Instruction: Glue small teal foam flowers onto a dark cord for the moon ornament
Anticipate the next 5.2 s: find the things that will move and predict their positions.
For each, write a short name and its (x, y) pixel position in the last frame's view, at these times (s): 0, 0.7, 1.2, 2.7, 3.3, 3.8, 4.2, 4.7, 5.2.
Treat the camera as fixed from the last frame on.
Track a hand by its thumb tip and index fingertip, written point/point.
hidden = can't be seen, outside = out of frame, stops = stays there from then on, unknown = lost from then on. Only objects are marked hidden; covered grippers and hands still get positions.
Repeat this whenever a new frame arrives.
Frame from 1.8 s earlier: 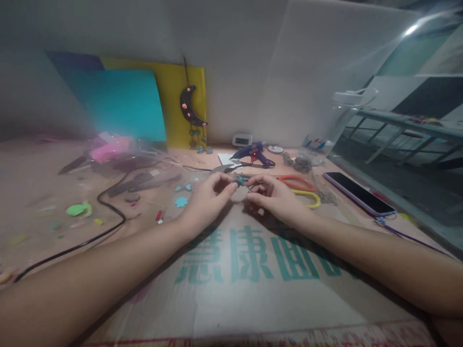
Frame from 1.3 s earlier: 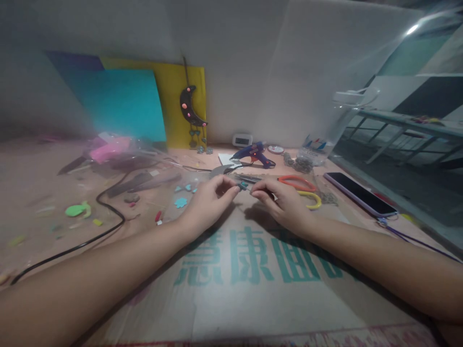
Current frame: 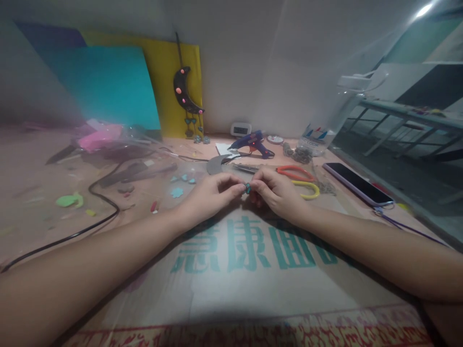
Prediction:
left hand: (245, 187)/(244, 190) (240, 179)/(239, 186) (240, 179)/(240, 186) (244, 187)/(243, 195) stops
right hand: (249, 181)/(255, 190) (250, 187)/(247, 182) (249, 183)/(249, 184) (251, 183)/(250, 186) (251, 181)/(250, 184) (249, 182)/(250, 186) stops

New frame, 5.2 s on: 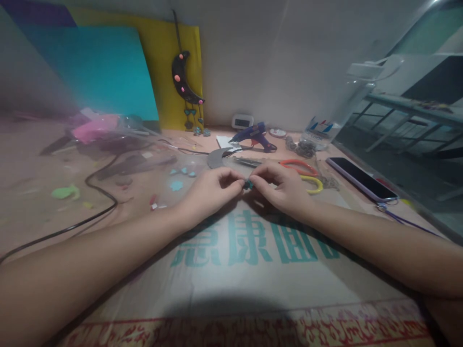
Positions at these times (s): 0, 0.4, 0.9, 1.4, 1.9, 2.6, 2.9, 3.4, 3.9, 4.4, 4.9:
teal foam flowers on dark cord: (248, 184) (250, 184) (248, 184) (244, 178) (245, 179) (243, 175) (243, 174) (246, 176) stops
left hand: (244, 182)/(244, 188) (250, 183)/(249, 184) (246, 182)/(247, 188) (241, 176)/(241, 184) (243, 178)/(244, 184) (238, 173)/(239, 180) (239, 172)/(239, 179) (243, 176)/(242, 183) (242, 175)/(243, 182) (244, 179)/(244, 181) (243, 179)/(245, 177)
right hand: (251, 178)/(252, 182) (252, 177)/(253, 182) (250, 178)/(251, 185) (252, 179)/(252, 179) (247, 178)/(247, 176) (247, 176)/(252, 183) (247, 177)/(252, 186) (242, 180)/(252, 186) (249, 178)/(248, 183) stops

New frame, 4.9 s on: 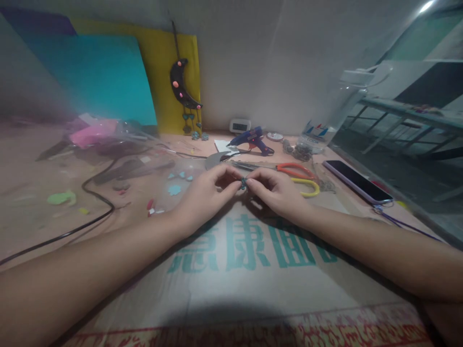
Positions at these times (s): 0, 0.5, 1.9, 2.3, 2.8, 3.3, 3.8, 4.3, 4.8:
left hand: (240, 183)/(242, 181) (242, 181)/(244, 184) (243, 183)/(242, 183) (239, 184)/(239, 188) (236, 172)/(242, 176) (244, 184)/(241, 189) (244, 186)/(241, 192) (228, 175)/(233, 171) (232, 171)/(231, 178)
right hand: (247, 182)/(247, 187) (248, 182)/(247, 186) (248, 183)/(248, 187) (245, 186)/(246, 189) (248, 181)/(249, 186) (250, 178)/(251, 186) (248, 180)/(248, 184) (249, 171)/(251, 181) (251, 171)/(253, 180)

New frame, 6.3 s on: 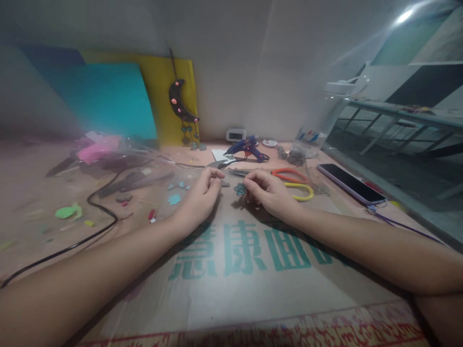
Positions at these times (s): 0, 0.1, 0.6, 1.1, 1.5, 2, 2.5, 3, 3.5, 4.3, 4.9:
teal foam flowers on dark cord: (239, 190) (240, 190) (240, 189) (234, 180) (238, 183) (236, 188) (236, 188) (236, 185) (237, 183) (235, 181) (234, 180)
left hand: (219, 181)/(222, 178) (225, 181)/(226, 178) (237, 190)/(236, 194) (232, 183)/(229, 187) (238, 189)/(235, 190) (233, 184)/(232, 190) (231, 183)/(233, 189) (218, 177)/(222, 184) (238, 189)/(235, 190) (233, 185)/(231, 189) (230, 183)/(228, 187)
right hand: (243, 180)/(246, 188) (242, 180)/(246, 188) (243, 181)/(243, 187) (242, 182)/(238, 179) (240, 186)/(242, 191) (239, 189)/(241, 193) (239, 189)/(241, 193) (240, 186)/(243, 191) (241, 185)/(243, 190) (235, 199)/(237, 182) (239, 189)/(238, 188)

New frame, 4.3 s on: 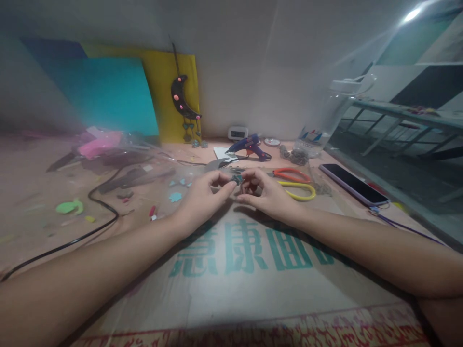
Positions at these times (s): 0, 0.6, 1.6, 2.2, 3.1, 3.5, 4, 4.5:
teal foam flowers on dark cord: (237, 179) (236, 178) (240, 187) (238, 182) (235, 176) (231, 173) stops
left hand: (235, 183)/(233, 187) (233, 181)/(230, 185) (236, 192)/(233, 197) (235, 186)/(232, 192) (232, 182)/(229, 186) (229, 178)/(226, 183) stops
right hand: (236, 198)/(239, 181) (241, 188)/(240, 187) (243, 186)/(242, 189) (243, 182)/(242, 180) (241, 188)/(241, 187) (251, 176)/(248, 176) (259, 176)/(253, 175) (252, 183)/(250, 181)

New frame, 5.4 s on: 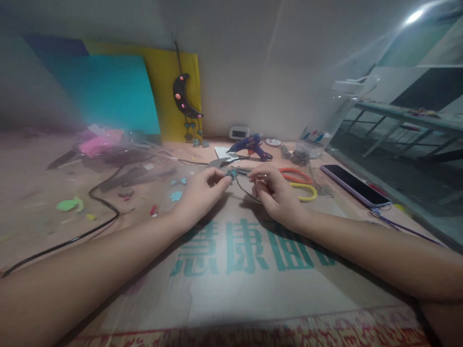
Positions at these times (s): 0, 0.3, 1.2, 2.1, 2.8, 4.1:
right hand: (258, 185)/(249, 179) (250, 184)/(246, 176) (247, 185)/(241, 193) (242, 189)/(239, 182) (244, 185)/(242, 183) (241, 192)/(244, 198)

